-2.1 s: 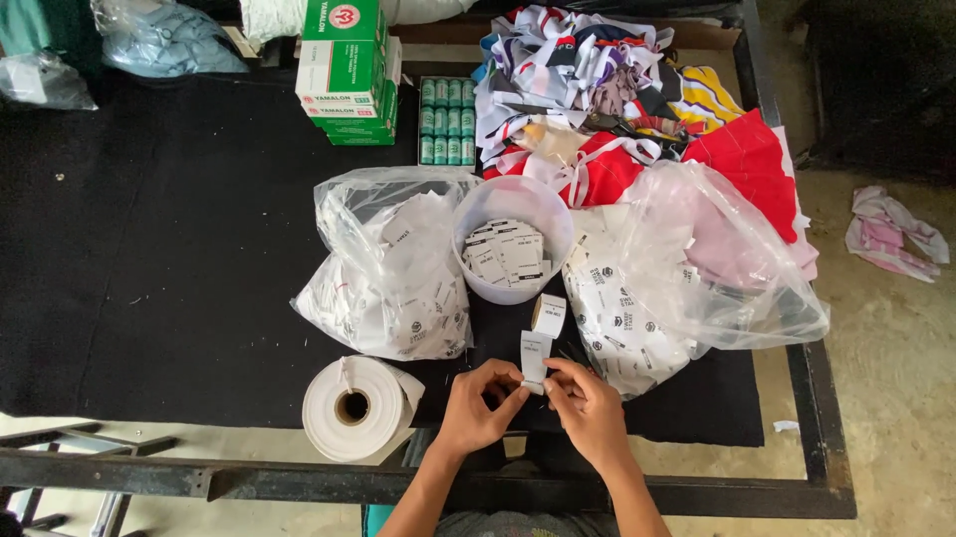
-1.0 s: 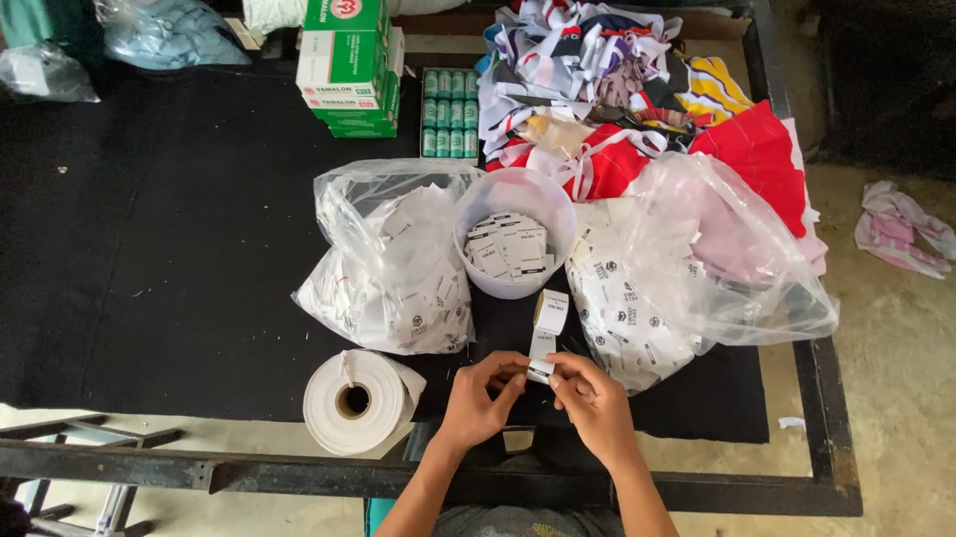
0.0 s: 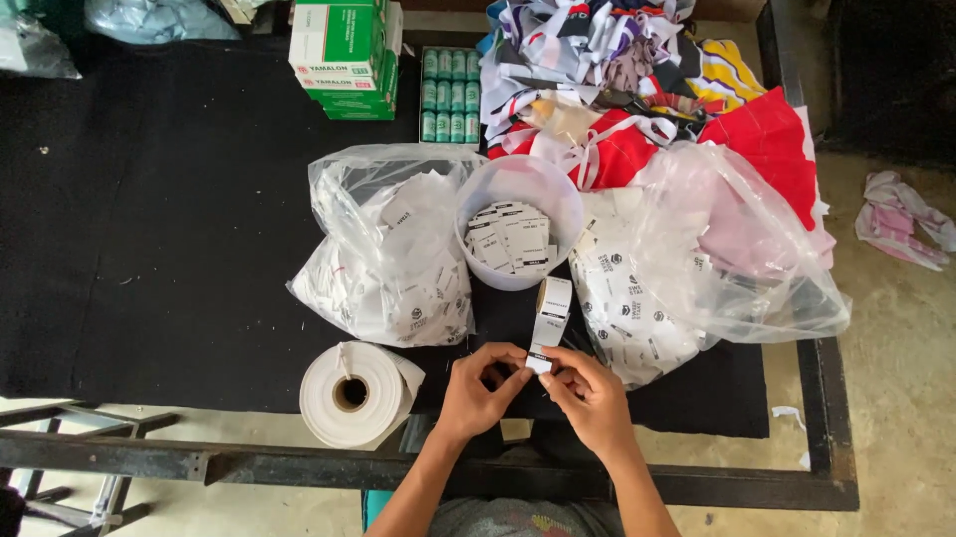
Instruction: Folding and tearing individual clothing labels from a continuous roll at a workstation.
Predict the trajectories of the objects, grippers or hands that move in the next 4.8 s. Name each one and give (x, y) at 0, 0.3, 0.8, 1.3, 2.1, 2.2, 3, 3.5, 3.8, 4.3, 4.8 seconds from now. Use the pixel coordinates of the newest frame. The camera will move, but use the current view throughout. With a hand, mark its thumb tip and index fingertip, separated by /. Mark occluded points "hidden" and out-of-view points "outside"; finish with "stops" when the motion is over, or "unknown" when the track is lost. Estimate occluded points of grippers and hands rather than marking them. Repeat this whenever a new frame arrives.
left hand: (529, 369)/(526, 356) (530, 369)/(532, 363) (533, 371)/(536, 365) (533, 373)/(535, 364) (534, 376)/(536, 374) stops
right hand: (542, 379)/(541, 352) (543, 377)/(535, 358) (540, 379)/(533, 365) (541, 377)/(534, 367) (541, 381)/(537, 372) (541, 382)/(537, 376) stops

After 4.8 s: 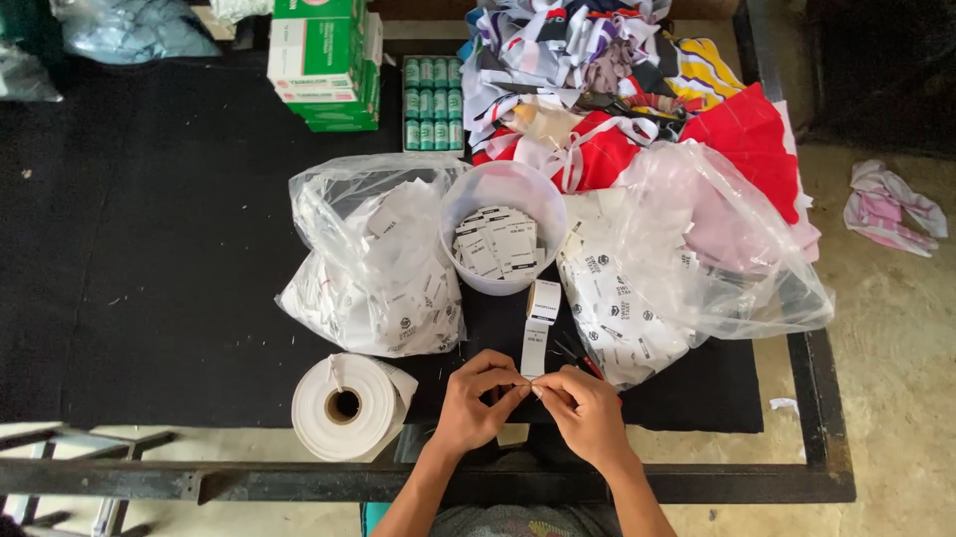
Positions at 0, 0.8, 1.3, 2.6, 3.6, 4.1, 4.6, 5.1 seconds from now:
right hand: (536, 389)/(533, 387) (537, 389)/(531, 369) (540, 383)/(542, 378) (536, 388)/(528, 373) (547, 379)/(551, 367) (537, 382)/(530, 374) stops

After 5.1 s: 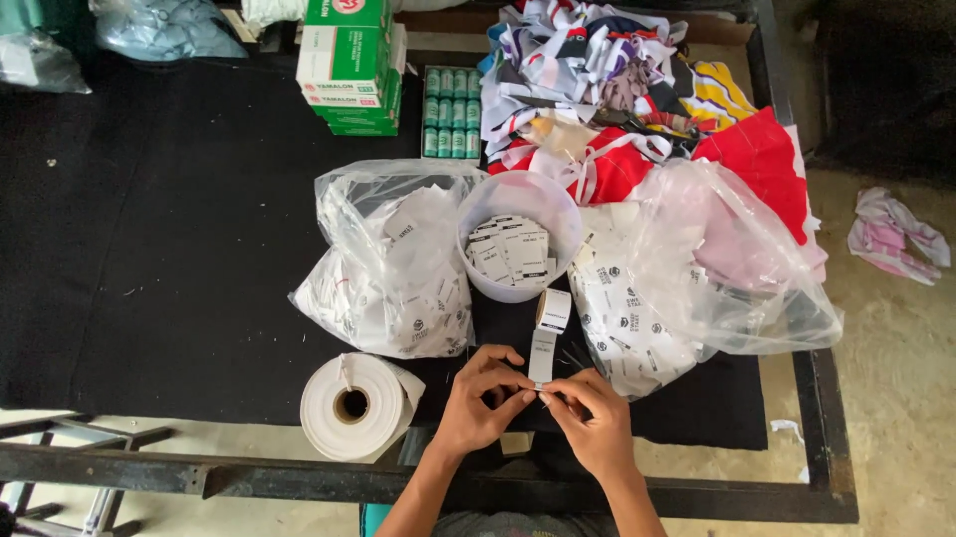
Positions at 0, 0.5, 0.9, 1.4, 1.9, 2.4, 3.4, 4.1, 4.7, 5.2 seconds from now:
black and red thread snips: (589, 365) (589, 365) (589, 365) (589, 365) (589, 365) (588, 367) (586, 370) (597, 387) (566, 403) (565, 406)
right hand: (544, 395)/(542, 389) (543, 397)/(540, 391) (544, 395)/(539, 394) (543, 392)/(538, 384) (537, 400)/(531, 394) (544, 396)/(544, 366) (580, 393)/(591, 370) (608, 391)/(602, 382) (552, 412)/(547, 396) (550, 411)/(542, 404)

